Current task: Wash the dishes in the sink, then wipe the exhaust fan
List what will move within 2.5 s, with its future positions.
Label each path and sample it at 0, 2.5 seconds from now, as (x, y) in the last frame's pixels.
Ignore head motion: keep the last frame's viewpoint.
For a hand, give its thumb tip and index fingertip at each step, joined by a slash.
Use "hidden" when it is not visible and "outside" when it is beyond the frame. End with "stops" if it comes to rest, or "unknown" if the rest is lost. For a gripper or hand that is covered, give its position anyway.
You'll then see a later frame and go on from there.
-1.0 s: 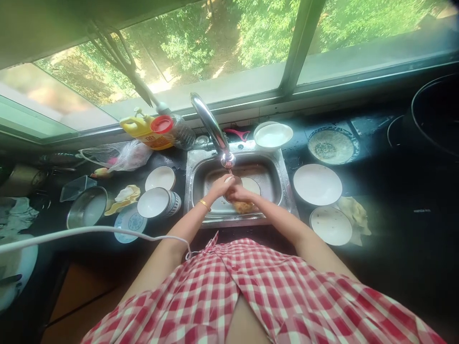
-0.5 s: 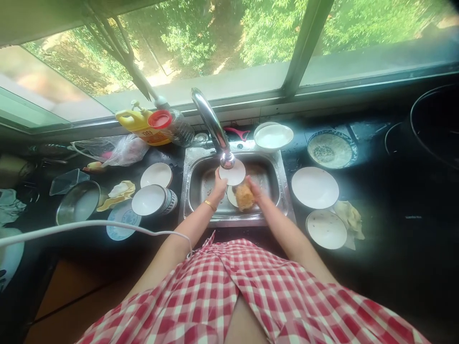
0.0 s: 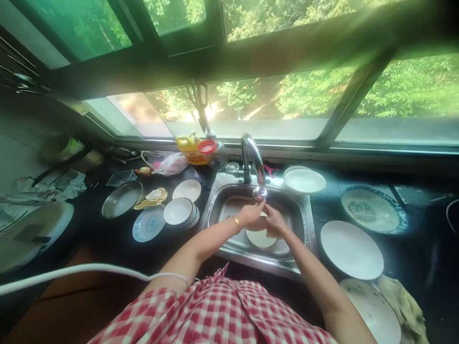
orange-brown dishcloth: (271, 232) (264, 225)
small white bowl: (258, 220) (255, 207)
left hand: (262, 215)/(265, 202) (256, 202)/(257, 201)
right hand: (264, 216)/(259, 206) (263, 199)/(261, 193)

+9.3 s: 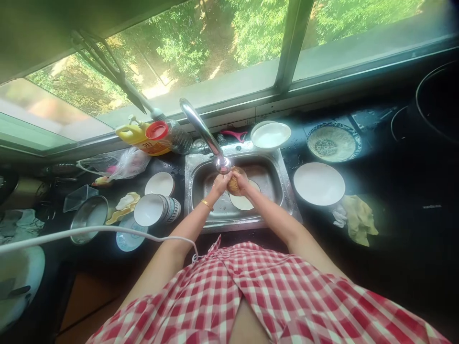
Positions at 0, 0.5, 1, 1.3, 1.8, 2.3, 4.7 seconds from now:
orange-brown dishcloth: hidden (242, 167) (245, 193) (242, 184) (238, 171) (239, 165) (242, 198)
small white bowl: (228, 180) (236, 186) (241, 176) (238, 182) (237, 180) (236, 179) (233, 172)
left hand: (232, 173)/(234, 170) (230, 177)/(233, 182) (232, 180)/(234, 168) (241, 176)/(241, 172) (235, 175)/(237, 174) (229, 171)/(234, 171) (239, 186)/(243, 179)

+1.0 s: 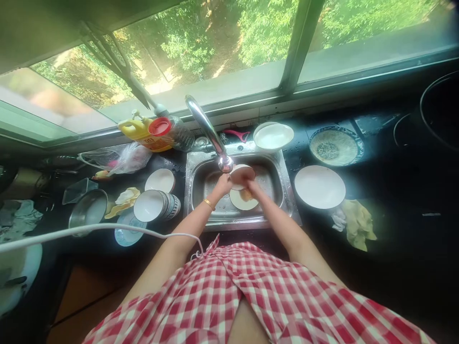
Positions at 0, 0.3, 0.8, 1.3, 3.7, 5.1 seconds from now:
orange-brown dishcloth: (245, 192) (243, 184) (239, 170) (241, 165) (242, 198) hidden
small white bowl: (242, 175) (238, 181) (237, 179) (237, 178) (234, 171) (151, 202)
left hand: (233, 179)/(236, 167) (242, 176)/(242, 171) (236, 174)/(238, 173) (230, 169)/(235, 170) (240, 185)/(244, 178) (144, 209)/(145, 215)
right hand: (241, 173)/(238, 175) (247, 179)/(240, 171) (237, 179)/(237, 175) (243, 163)/(237, 166) (238, 172)/(235, 174) (254, 191)/(253, 192)

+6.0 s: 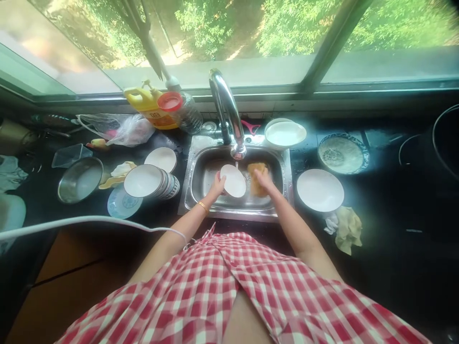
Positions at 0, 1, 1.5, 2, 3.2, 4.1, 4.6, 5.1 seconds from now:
orange-brown dishcloth: (257, 178) (232, 187) hidden hidden (246, 157) (249, 165) (256, 177) (249, 171)
orange bowl with white inside: hidden (230, 179) (233, 181) (227, 180) (239, 176) (237, 176) (240, 178) (234, 176)
right hand: (251, 174)/(253, 172) (228, 184)/(228, 186) unknown

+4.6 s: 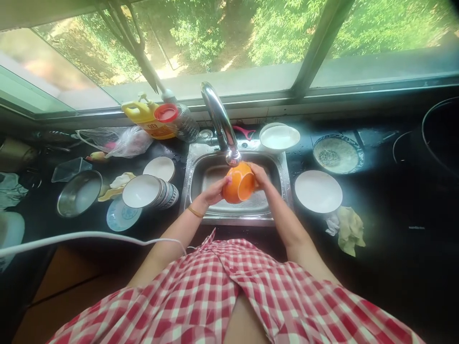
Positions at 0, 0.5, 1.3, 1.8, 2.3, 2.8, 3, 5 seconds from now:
orange-brown dishcloth: (255, 182) (248, 175) (239, 173) (245, 173) (250, 195) (251, 179) (231, 172) (227, 169)
orange bowl with white inside: (239, 183) (233, 181) (229, 179) (234, 180) (242, 174) (238, 190) (234, 184) hidden
left hand: (230, 177)/(237, 177) (221, 169)/(229, 166) (222, 169)/(231, 166) (226, 168)/(232, 167) (245, 192)/(247, 190) (230, 188)/(232, 179) (235, 182)/(234, 180) unknown
right hand: (249, 163)/(242, 164) (243, 162)/(238, 160) (238, 183)/(231, 176) (240, 178)/(235, 177) (250, 176)/(247, 175) (245, 178)/(244, 180) (236, 180)/(228, 173) (233, 176)/(229, 168)

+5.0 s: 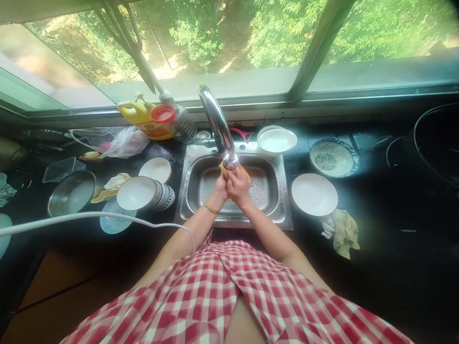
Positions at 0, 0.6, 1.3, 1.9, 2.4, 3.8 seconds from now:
orange-brown dishcloth: (225, 171) (225, 171) (245, 187) (247, 208) (276, 205) hidden
orange bowl with white inside: hidden (235, 190) (229, 179) (235, 185) (196, 163) (151, 170)
wide white dish: (314, 194) (314, 194) (314, 194) (314, 194) (314, 194) (236, 183)
right hand: (230, 178)/(227, 170) (231, 173)/(227, 173) (244, 167)/(236, 174) (242, 188)/(241, 191) (295, 193)/(272, 193) unknown

